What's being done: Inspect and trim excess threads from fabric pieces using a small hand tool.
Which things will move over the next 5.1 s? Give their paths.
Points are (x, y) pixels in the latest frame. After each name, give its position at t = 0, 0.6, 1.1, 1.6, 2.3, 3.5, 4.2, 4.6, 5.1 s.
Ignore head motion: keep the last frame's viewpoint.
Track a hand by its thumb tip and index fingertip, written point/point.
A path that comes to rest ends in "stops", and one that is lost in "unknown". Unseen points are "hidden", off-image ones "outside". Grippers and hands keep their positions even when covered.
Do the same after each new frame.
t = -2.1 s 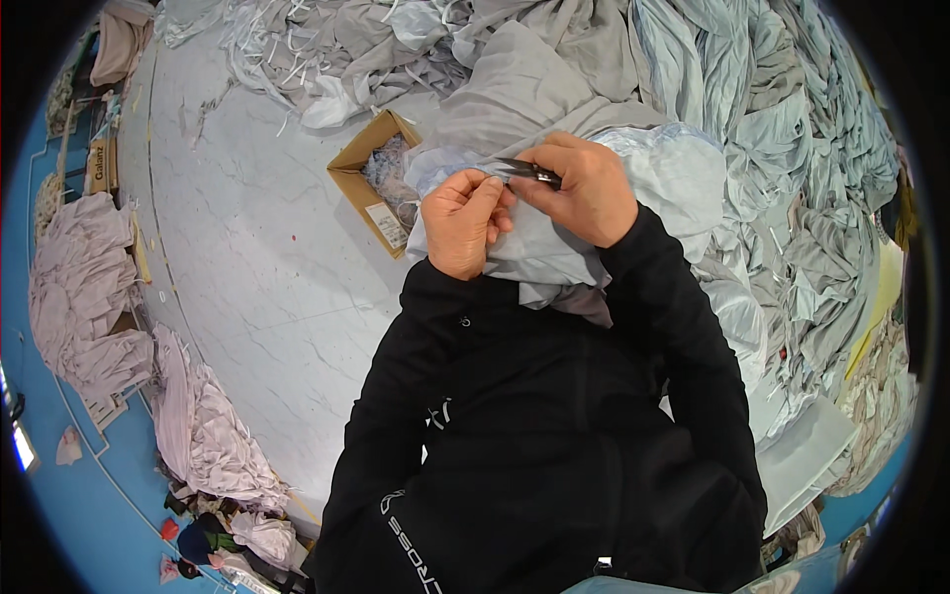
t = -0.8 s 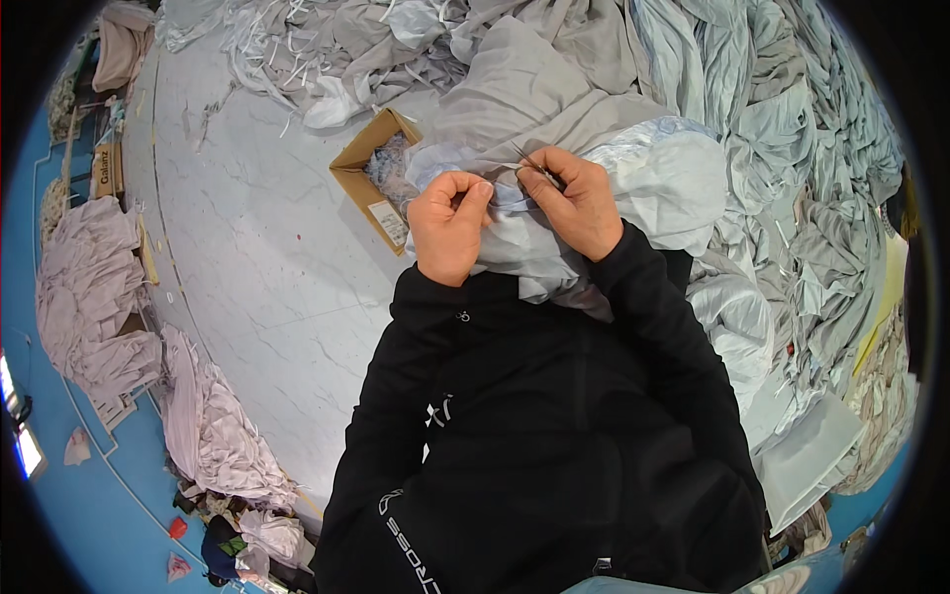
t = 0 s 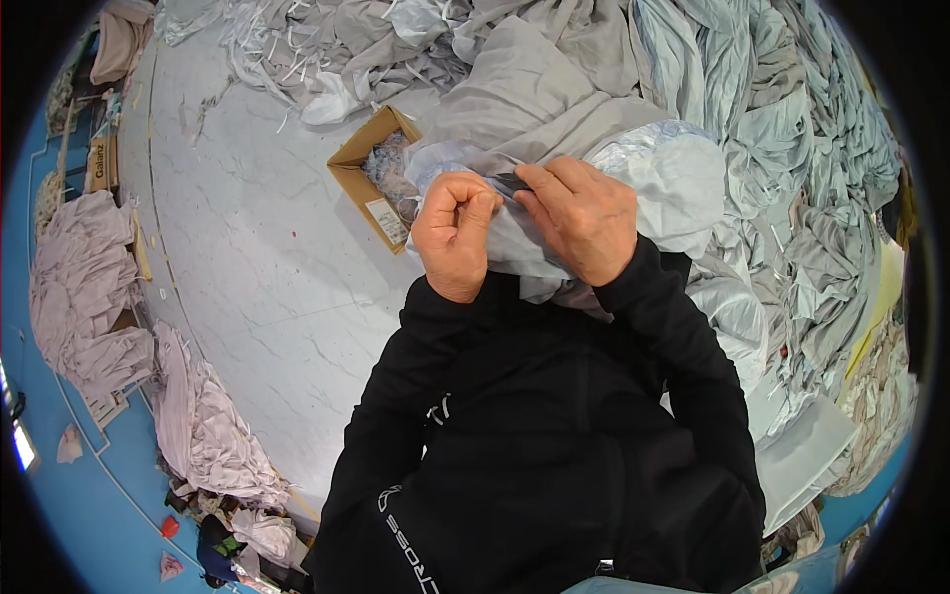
small black thread snips: (514, 183) (526, 176) (647, 153) (609, 149) (564, 178) (583, 176) (564, 179) (677, 164) (698, 123)
grey and pale blue fabric cover: (546, 154) (544, 152) (555, 160) (565, 156) (575, 150) (568, 151) (565, 151) (569, 155) (591, 149)
left hand: (486, 192)/(488, 201) (318, 201)/(335, 204) (438, 177)/(427, 155) (544, 188)/(539, 175) (528, 161)/(523, 168) (529, 169)/(524, 171) (536, 176)/(532, 177) (354, 181)/(346, 172) (551, 170)/(539, 139)
right hand: (530, 198)/(528, 171) (537, 194)/(537, 165) (631, 161)/(637, 148) (604, 149)/(602, 132) (558, 190)/(567, 174) (583, 192)/(589, 162) (577, 201)/(582, 177) (661, 161)/(666, 145) (683, 120)/(677, 113)

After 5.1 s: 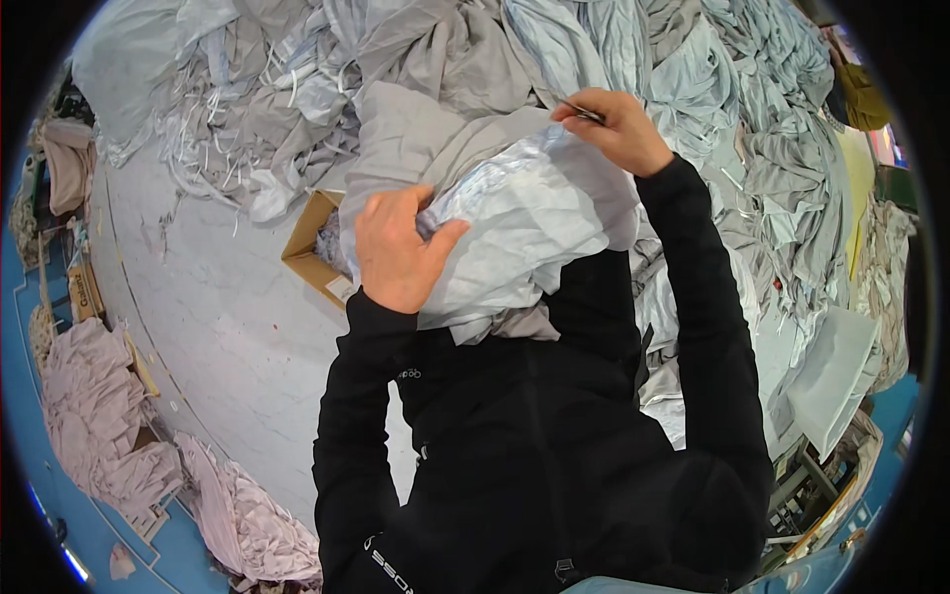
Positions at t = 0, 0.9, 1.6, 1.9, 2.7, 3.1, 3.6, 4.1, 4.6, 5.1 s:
small black thread snips: (585, 111) (654, 153) (674, 206) (667, 227) (642, 221) (642, 223) (635, 218) (632, 218) (639, 219) (639, 229)
grey and pale blue fabric cover: (482, 186) (516, 192) (546, 200) (551, 188) (529, 195) (520, 199) stops
left hand: (448, 223)/(427, 198) (382, 262)/(374, 270) (464, 186)/(455, 178) (581, 228)/(587, 211) (519, 208)/(513, 212) (319, 228)/(314, 222) (553, 238)/(548, 240) (537, 210)/(533, 222) (299, 258)/(301, 259) (582, 245)/(542, 235)
right hand: (568, 116)/(561, 111) (639, 171)/(650, 165) (653, 201)/(661, 203) (645, 208)/(653, 203) (621, 208)/(622, 203) (621, 208)/(624, 202) (616, 204)/(619, 199) (612, 203)/(615, 197) (617, 205)/(619, 199) (618, 234)/(628, 209)

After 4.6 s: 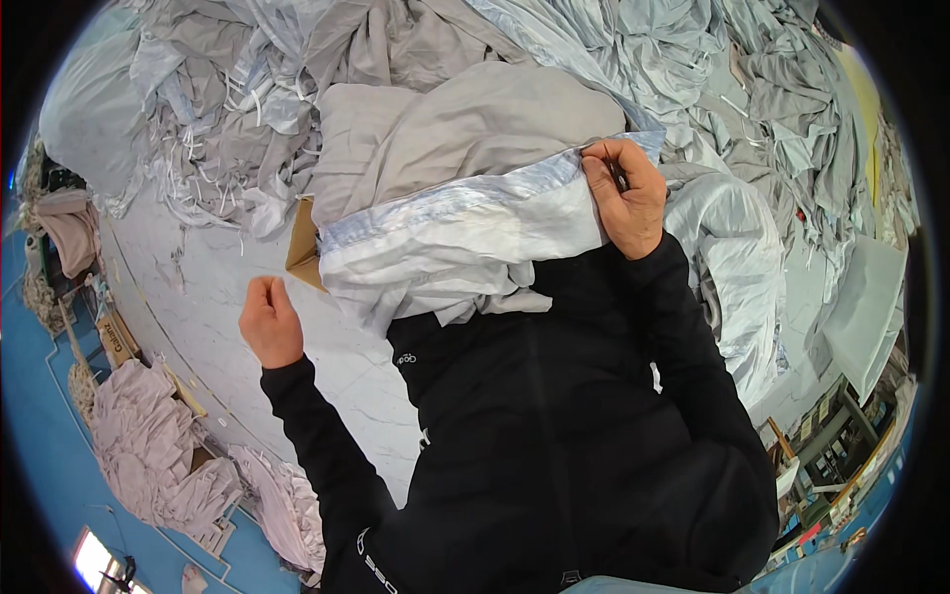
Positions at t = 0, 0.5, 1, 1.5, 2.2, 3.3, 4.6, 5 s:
small black thread snips: (617, 172) (615, 186) (578, 195) (541, 207) (548, 199) (593, 158) (520, 209) (514, 209)
left hand: (282, 278)/(284, 278) (552, 214)/(506, 211) (523, 196)/(517, 201) (514, 206)/(512, 210) (492, 212)/(493, 215) (523, 194)/(524, 183) (492, 213)/(487, 213) (499, 218)/(495, 217)
right hand: (589, 161)/(591, 153) (589, 196)/(599, 165) (571, 212)/(574, 179) (563, 222)/(552, 194) (567, 212)/(560, 187) (573, 160)/(587, 155) (541, 225)/(530, 192) (542, 224)/(523, 194)

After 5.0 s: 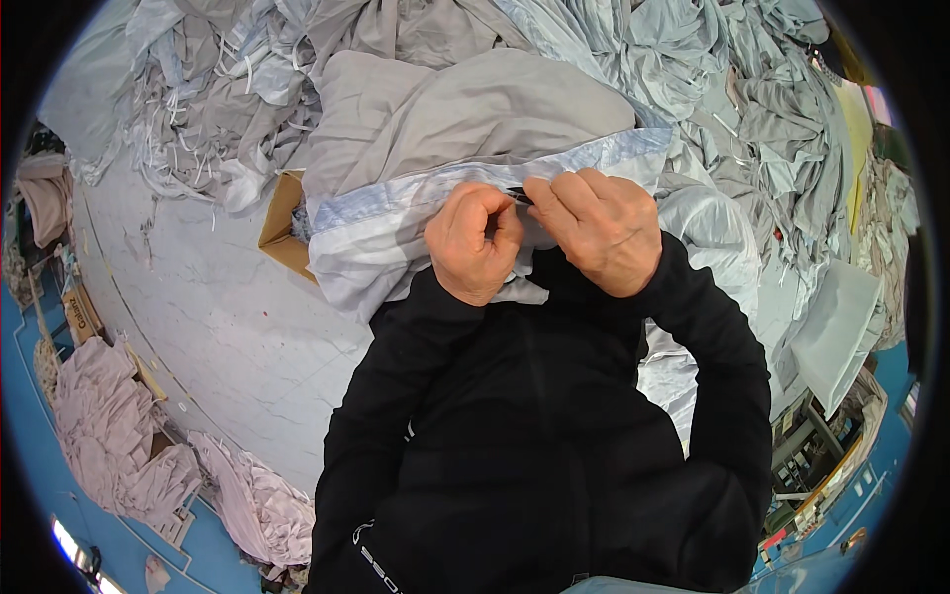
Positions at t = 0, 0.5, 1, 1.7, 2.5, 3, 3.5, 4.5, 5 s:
small black thread snips: (522, 195) (522, 194) (526, 194) (523, 194) (654, 127) (640, 155) (688, 128) (684, 117) (673, 134)
grey and pale blue fabric cover: (478, 160) (479, 160) (476, 158) (477, 159) (459, 169) (477, 158) (484, 146) stops
left hand: (503, 203)/(502, 200) (504, 206)/(502, 201) (487, 212)/(483, 212) (487, 220)/(483, 215) (278, 266)/(271, 257) (388, 193)/(384, 161) (376, 165)/(377, 159) (368, 172)/(357, 172) (364, 174)/(354, 176)
right hand: (548, 213)/(535, 179) (547, 212)/(536, 180) (555, 208)/(543, 182) (548, 209)/(537, 184) (653, 139)/(656, 119) (625, 163)/(627, 123) (666, 121)/(667, 115) (660, 109)/(661, 106) unknown

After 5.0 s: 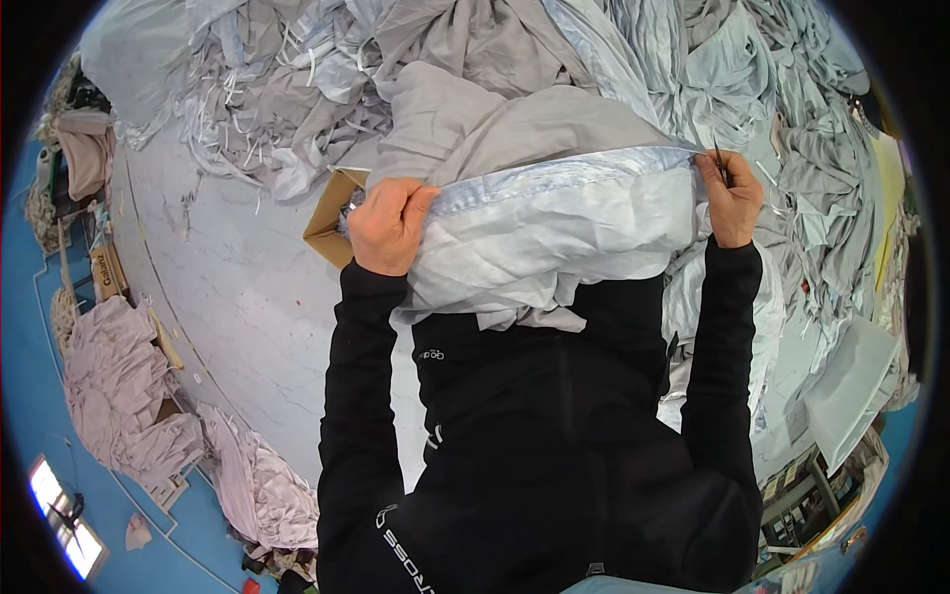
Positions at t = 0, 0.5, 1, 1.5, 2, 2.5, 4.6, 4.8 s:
small black thread snips: (717, 186) (703, 206) (694, 257) (691, 275) (701, 215) (710, 199) (535, 278) (529, 282)
grey and pale blue fabric cover: (542, 175) (541, 193) (558, 186) (545, 204) (537, 203) (548, 203) (522, 217) (519, 216)
left hand: (428, 189)/(418, 190) (384, 224)/(367, 236) (582, 229)/(594, 208) (547, 276)/(562, 274) (480, 244)/(467, 219) (461, 251)/(452, 242) (488, 267)/(506, 284) (488, 273)/(504, 285)

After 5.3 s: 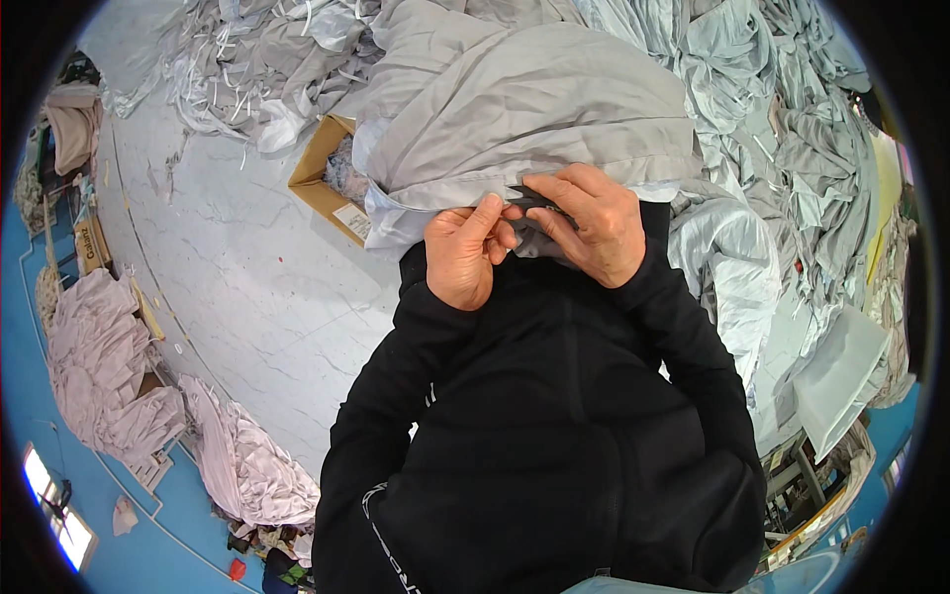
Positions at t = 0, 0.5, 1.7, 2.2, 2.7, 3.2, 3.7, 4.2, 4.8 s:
small black thread snips: (534, 199) (532, 199) (544, 214) (538, 214) (531, 207) (529, 209) (551, 193) (554, 227) (587, 287)
left hand: (489, 193)/(505, 208) (496, 199)/(508, 207) (494, 200)/(503, 207) (493, 201)/(506, 207) (491, 200)/(506, 209) (492, 200)/(508, 211) (492, 200)/(507, 208) (449, 193)/(460, 211) (397, 200)/(377, 202)
right hand: (542, 211)/(535, 178) (540, 209)/(534, 179) (541, 218)/(546, 205) (537, 227)/(540, 198) (543, 221)/(539, 190) (543, 219)/(539, 192) (546, 215)/(547, 183) (565, 217)/(538, 197) (595, 270)/(567, 254)

